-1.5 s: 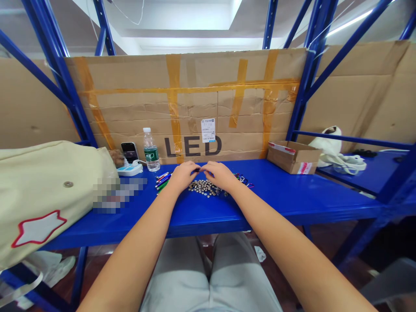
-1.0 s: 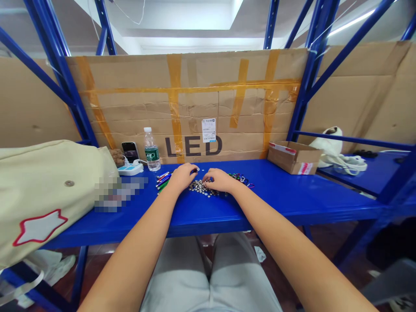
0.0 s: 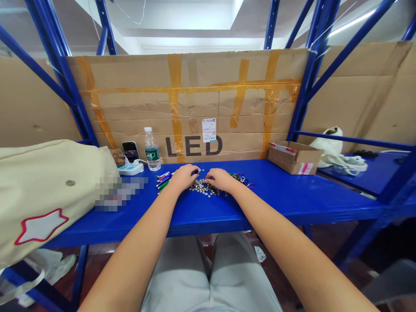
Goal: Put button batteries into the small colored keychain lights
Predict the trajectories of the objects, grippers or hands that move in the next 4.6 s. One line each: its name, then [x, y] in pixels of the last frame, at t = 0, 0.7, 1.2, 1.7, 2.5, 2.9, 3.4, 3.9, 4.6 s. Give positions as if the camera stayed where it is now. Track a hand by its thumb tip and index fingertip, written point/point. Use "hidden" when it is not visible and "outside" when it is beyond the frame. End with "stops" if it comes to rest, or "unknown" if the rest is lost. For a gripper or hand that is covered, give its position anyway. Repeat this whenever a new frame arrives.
blue-purple keychain light: [195, 172] [198, 174] [184, 161] [191, 170] [196, 174] [197, 174] [201, 174] stops
left hand: [197, 174]/[200, 173] [201, 177]/[203, 176] [188, 162]/[188, 159] [193, 174]/[194, 173] [198, 177]/[200, 175] [200, 178]/[202, 176] [202, 178]/[206, 175] [204, 177]/[208, 174] [203, 175]/[206, 175]
right hand: [206, 180]/[205, 182] [206, 168]/[203, 169] [209, 169]/[207, 170] [217, 181]/[216, 182] [217, 181]/[215, 182] [213, 176]/[213, 177] [208, 174]/[208, 170] [211, 173]/[204, 165] [207, 173]/[207, 172]

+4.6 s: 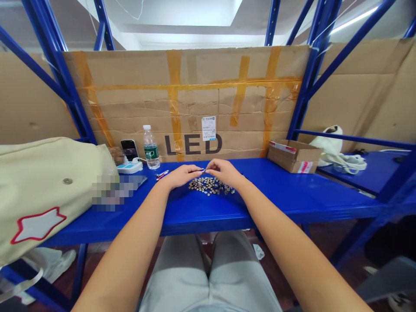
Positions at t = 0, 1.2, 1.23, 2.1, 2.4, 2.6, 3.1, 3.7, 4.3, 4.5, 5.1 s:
keychain light end cap with ring: hidden hidden hidden hidden hidden hidden [247, 184] [210, 164] [208, 171] stops
left hand: [203, 173]/[206, 173] [206, 172]/[208, 171] [206, 172]/[208, 171] [206, 171]/[208, 170] [207, 171]/[208, 169] [206, 167]/[207, 164] [207, 170]/[209, 168] [207, 164]/[205, 164] [207, 172]/[208, 171] [205, 174]/[206, 173] [201, 171]/[202, 173]
right hand: [207, 171]/[207, 170] [208, 168]/[210, 173] [208, 167]/[210, 173] [209, 168]/[211, 174] [209, 165]/[212, 175] [224, 165]/[228, 169] [248, 186]/[252, 186] [214, 167]/[213, 166] [210, 171]/[206, 162] [210, 171]/[205, 164] [207, 174]/[207, 175]

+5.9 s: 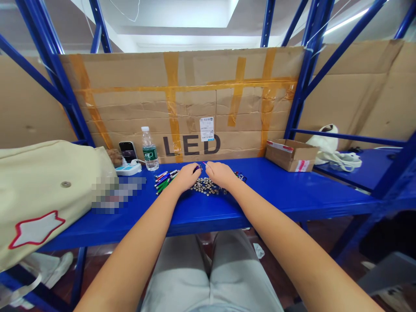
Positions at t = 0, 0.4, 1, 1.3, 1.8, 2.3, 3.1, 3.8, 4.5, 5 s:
left hand: [200, 169]/[202, 172] [202, 169]/[204, 167] [202, 168]/[202, 167] [201, 166]/[202, 165] [201, 168]/[198, 169] [193, 169]/[196, 167] [186, 178]/[185, 178] [196, 174]/[198, 172] [197, 178]/[200, 176] [201, 174]/[203, 172]
right hand: [207, 167]/[208, 170] [207, 165]/[206, 171] [208, 167]/[209, 169] [208, 168]/[210, 169] [217, 166]/[217, 164] [219, 164]/[218, 164] [212, 184]/[210, 185] [213, 185]/[209, 185] [209, 177]/[207, 178] [206, 171]/[205, 171]

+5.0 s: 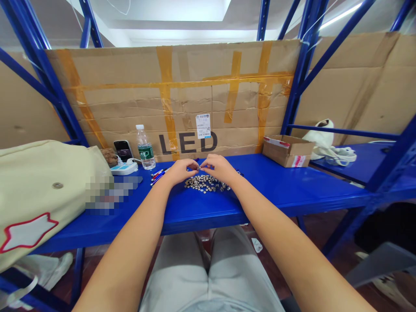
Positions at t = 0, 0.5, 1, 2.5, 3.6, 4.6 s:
right hand: [202, 168]/[201, 168] [204, 167]/[201, 168] [206, 170]/[198, 168] [205, 180]/[205, 181] [200, 168]/[200, 170] [208, 180]/[206, 181]

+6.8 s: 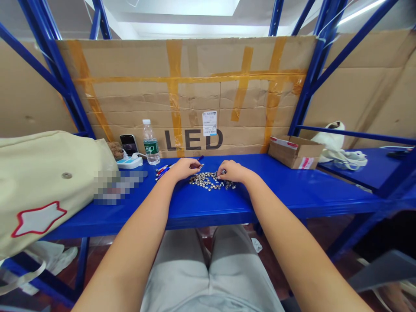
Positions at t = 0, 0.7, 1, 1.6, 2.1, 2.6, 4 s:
red keychain light: [196, 166] [201, 168] [202, 167] [204, 164] [204, 159] [203, 160] [214, 161]
keychain light end cap with ring: [223, 172] [209, 167] [209, 167] [212, 166] [209, 158] [213, 159] hidden
left hand: [199, 170]/[202, 168] [205, 171]/[207, 170] [206, 169]/[209, 168] [208, 167]/[210, 166] [206, 159]/[208, 161] [209, 163]/[211, 160] [215, 161]/[217, 161]
right hand: [220, 177]/[218, 177] [210, 168]/[207, 167] [213, 166]/[205, 158] [212, 167]/[210, 160] [209, 158]/[212, 161] [210, 157]/[215, 164] [214, 159]/[221, 163]

